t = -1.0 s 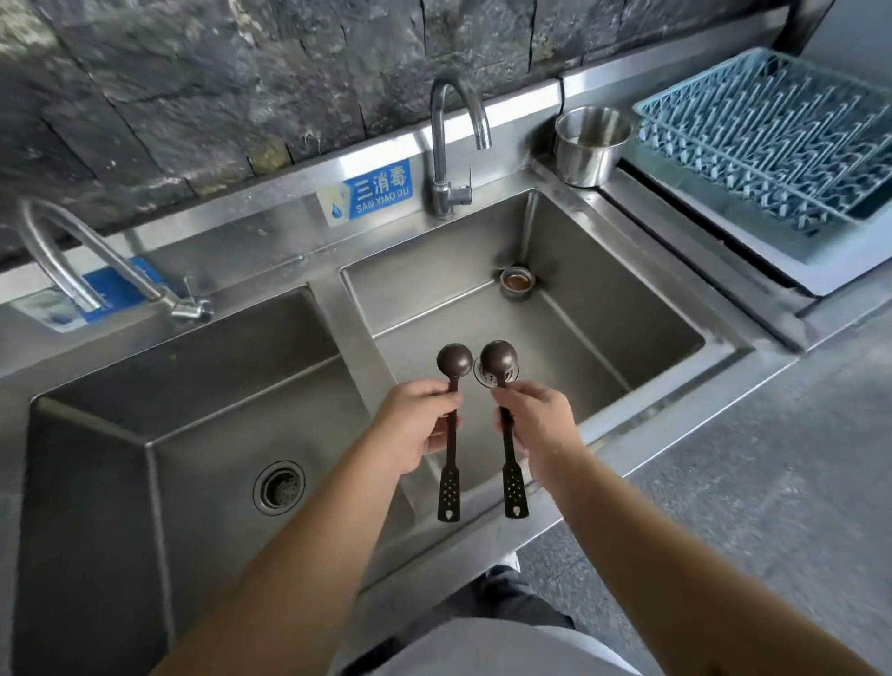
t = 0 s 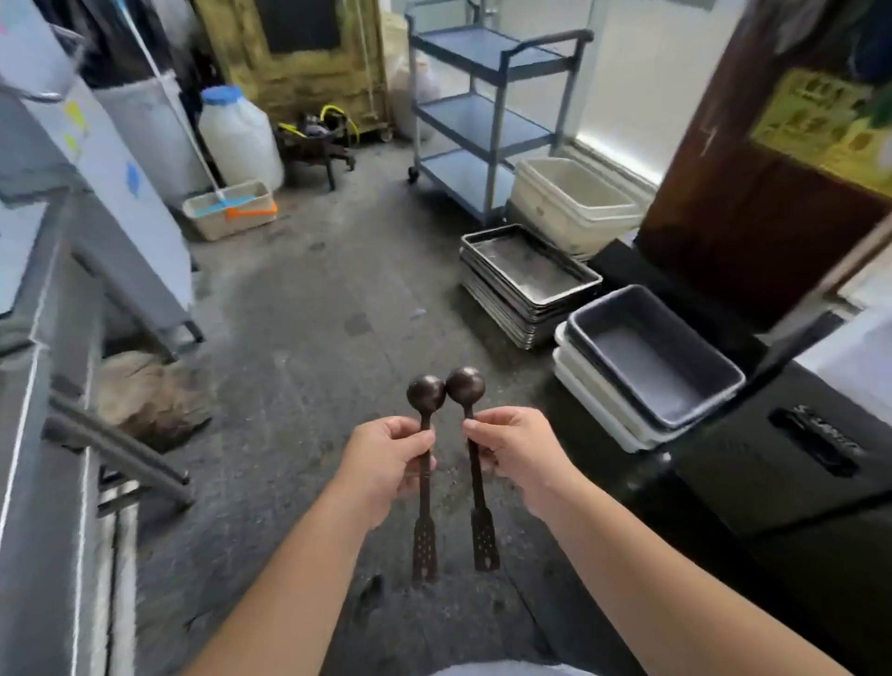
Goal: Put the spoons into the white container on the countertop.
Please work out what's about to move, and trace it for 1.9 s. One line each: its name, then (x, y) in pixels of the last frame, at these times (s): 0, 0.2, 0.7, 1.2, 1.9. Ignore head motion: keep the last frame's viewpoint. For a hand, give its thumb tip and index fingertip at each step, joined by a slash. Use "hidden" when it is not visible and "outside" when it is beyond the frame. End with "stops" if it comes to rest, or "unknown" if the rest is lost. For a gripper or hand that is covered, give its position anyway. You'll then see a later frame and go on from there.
dark brown long-handled spoon: (425, 478) (618, 459) outside outside outside
dark brown long-handled spoon: (475, 470) (680, 462) outside outside outside
left hand: (433, 436)/(434, 436) (628, 425)/(632, 421) outside outside outside
right hand: (460, 426)/(457, 437) (663, 419)/(664, 430) outside outside outside

